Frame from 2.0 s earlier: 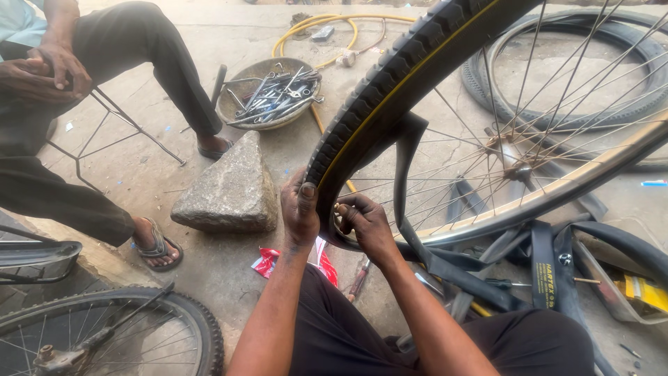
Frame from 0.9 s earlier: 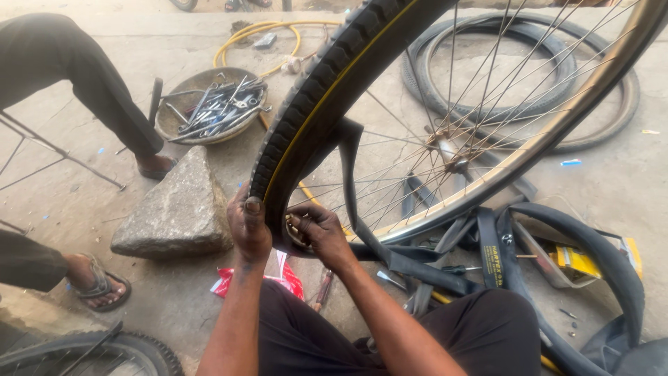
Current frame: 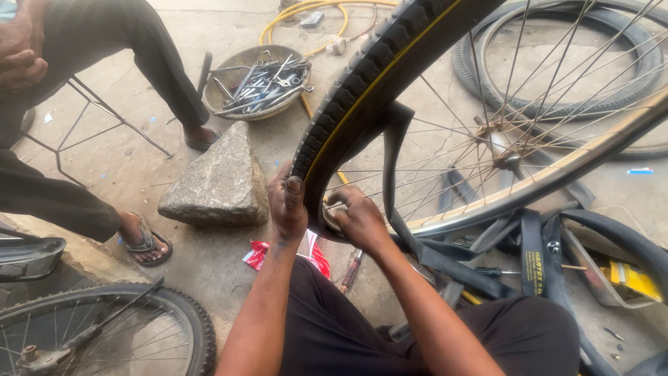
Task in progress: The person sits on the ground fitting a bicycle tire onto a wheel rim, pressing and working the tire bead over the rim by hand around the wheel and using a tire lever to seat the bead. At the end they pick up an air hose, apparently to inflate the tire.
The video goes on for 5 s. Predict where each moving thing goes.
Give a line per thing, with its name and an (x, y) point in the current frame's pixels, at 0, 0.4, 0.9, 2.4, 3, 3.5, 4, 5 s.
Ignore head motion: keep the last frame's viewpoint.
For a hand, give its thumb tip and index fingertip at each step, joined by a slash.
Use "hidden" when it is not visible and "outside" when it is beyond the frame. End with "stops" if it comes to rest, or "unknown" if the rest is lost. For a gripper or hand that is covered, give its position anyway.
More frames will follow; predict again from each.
spoked bicycle wheel with yellow-striped tire: (491, 134) (491, 134) (486, 136) (453, 134) (482, 106) (453, 123) (469, 127) (486, 133)
black rubber inner tube: (390, 172) (387, 182) (387, 182) (492, 249) (563, 145) (498, 150) (515, 172) (526, 186)
left hand: (293, 184)/(313, 160) (291, 180)/(316, 160) (323, 198)/(284, 168) (288, 119)/(259, 102) (302, 160)/(279, 136) (289, 186)/(274, 162) (297, 181)/(283, 154) (320, 190)/(303, 177)
right hand: (337, 215)/(330, 198) (334, 214)/(330, 198) (347, 230)/(344, 207) (559, 197)/(592, 174) (351, 231)/(358, 203) (360, 218)/(359, 206) (353, 207)/(354, 203) (377, 230)/(371, 218)

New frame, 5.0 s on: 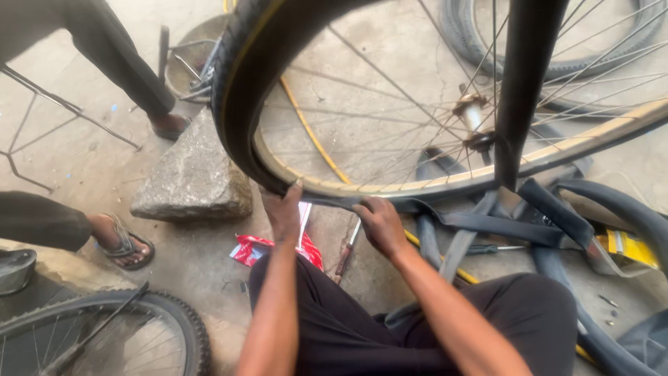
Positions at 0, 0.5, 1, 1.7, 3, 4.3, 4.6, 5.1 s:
spoked bicycle wheel with yellow-striped tire: (470, 113) (453, 102) (449, 93) (427, 145) (420, 136) (436, 161) (400, 162) (389, 153)
black rubber inner tube: (509, 167) (485, 154) (484, 140) (462, 191) (474, 210) (383, 300) (347, 306) (392, 244)
left hand: (301, 181)/(283, 168) (296, 172)/(285, 154) (300, 167)/(280, 154) (285, 148)/(235, 137) (269, 210)/(257, 197) (281, 165)/(235, 135) (250, 148)/(218, 134) (252, 171)/(201, 160)
right hand: (362, 216)/(356, 204) (356, 193)/(343, 187) (328, 196)/(309, 178) (304, 243)/(313, 220) (330, 239)/(331, 216) (350, 184)/(326, 116) (281, 169)/(231, 96) (312, 208)/(306, 183)

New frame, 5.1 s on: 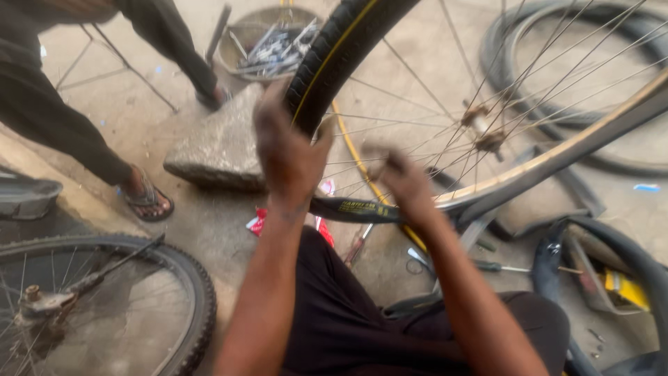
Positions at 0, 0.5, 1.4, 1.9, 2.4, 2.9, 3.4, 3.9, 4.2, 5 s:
spoked bicycle wheel with yellow-striped tire: (480, 120) (460, 119) (468, 139) (470, 149) (472, 147) (475, 142) (477, 144) (488, 152) (486, 152) (474, 151)
black rubber inner tube: (464, 214) (450, 212) (457, 215) (456, 218) (459, 216) (465, 212) (467, 210) (482, 230) (477, 232) (466, 226)
left hand: (327, 123)/(286, 99) (292, 170)/(269, 146) (298, 175)/(264, 160) (292, 174)/(272, 160) (290, 172)/(268, 153) (294, 165)/(278, 164) (303, 163)/(276, 152) (313, 123)/(283, 80) (300, 139)/(274, 85) (291, 152)/(268, 103)
right hand: (372, 175)/(367, 151) (340, 233)/(341, 211) (300, 226)/(311, 212) (303, 224)/(310, 209) (353, 232)/(357, 214) (346, 233)/(357, 210) (333, 229)/(343, 203) (297, 203)/(309, 186) (298, 208)/(310, 183) (320, 208)/(319, 192)

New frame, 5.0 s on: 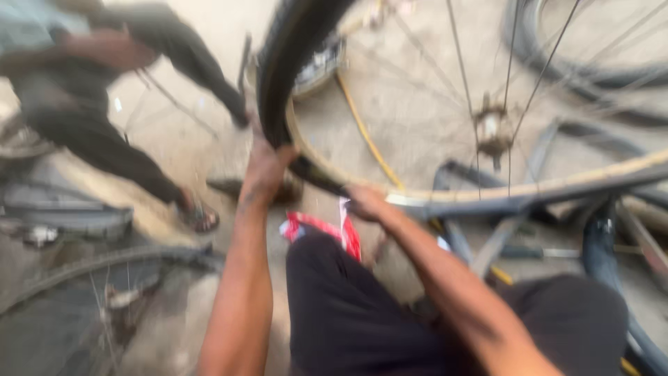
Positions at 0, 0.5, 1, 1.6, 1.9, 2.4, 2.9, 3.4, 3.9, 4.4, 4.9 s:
spoked bicycle wheel with yellow-striped tire: (488, 125) (489, 119) (485, 108) (483, 90) (483, 86) (509, 93) (512, 110) (516, 122) (544, 118) (497, 86) (482, 88)
black rubber inner tube: (491, 207) (485, 205) (490, 201) (501, 195) (498, 192) (502, 186) (508, 191) (517, 192) (541, 215) (369, 234) (366, 214)
left hand: (297, 150)/(272, 108) (299, 148)/(281, 112) (304, 141)/(286, 114) (310, 136)/(293, 116) (314, 141)/(291, 123) (337, 138)/(306, 108) (336, 189)/(315, 171) (338, 177)/(318, 168) (359, 90)/(330, 49) (290, 177)/(234, 164) (324, 174)/(283, 162)
right hand: (339, 205)/(338, 189) (303, 202)/(316, 172) (310, 202)/(317, 173) (301, 195)/(306, 181) (317, 205)/(330, 195) (401, 220)/(409, 207) (407, 211)/(400, 202) (383, 224)/(382, 202) (362, 203)/(357, 168) (399, 244)/(396, 240) (403, 241)/(393, 219)

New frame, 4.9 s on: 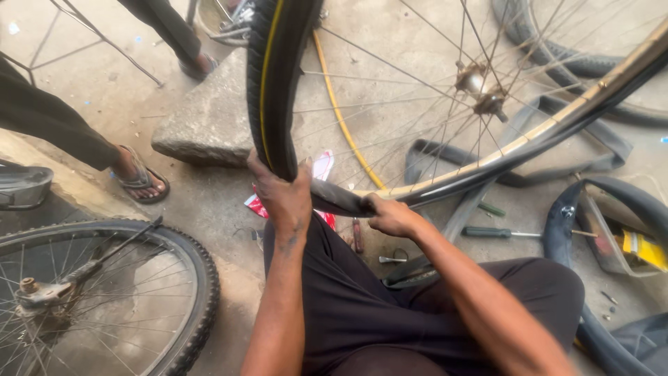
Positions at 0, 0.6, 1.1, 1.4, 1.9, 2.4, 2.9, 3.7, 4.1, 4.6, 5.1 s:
spoked bicycle wheel with yellow-striped tire: (475, 86) (479, 91) (498, 71) (550, 107) (504, 120) (510, 90) (501, 82) (535, 99) (527, 103) (515, 106) (514, 110)
black rubber inner tube: (344, 200) (337, 203) (525, 166) (428, 244) (399, 206) (411, 172) (407, 173) (359, 161) (349, 162) (347, 167) (334, 160)
left hand: (308, 161)/(264, 144) (298, 170)/(266, 155) (308, 163)/(275, 150) (327, 136)/(283, 106) (309, 165)/(262, 158) (324, 145)/(300, 117) (322, 129)/(294, 104) (324, 94)/(288, 67) (322, 102)/(297, 77) (314, 108)/(289, 84) (310, 112)/(288, 90)
right hand: (375, 225)/(366, 201) (348, 230)/(331, 210) (327, 205)/(309, 184) (460, 125)/(395, 38) (410, 220)/(403, 175) (467, 180)/(465, 179) (453, 206)/(449, 182) (395, 210)/(396, 199) (386, 213)/(380, 181) (377, 211)/(364, 178) (363, 206)/(350, 168)

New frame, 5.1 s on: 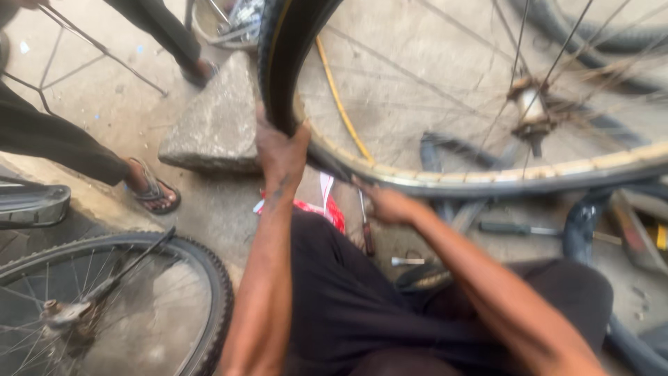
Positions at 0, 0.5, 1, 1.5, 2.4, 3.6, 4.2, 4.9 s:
spoked bicycle wheel with yellow-striped tire: (522, 104) (523, 89) (553, 68) (622, 106) (578, 194) (545, 181) (485, 155) (416, 123)
left hand: (304, 123)/(280, 101) (307, 110)/(287, 83) (322, 100)/(300, 73) (341, 131)/(307, 110) (474, 18)/outside outside unknown
right hand: (368, 209)/(353, 171) (341, 185)/(333, 159) (343, 154)/(337, 137) (527, 78)/outside outside outside outside outside

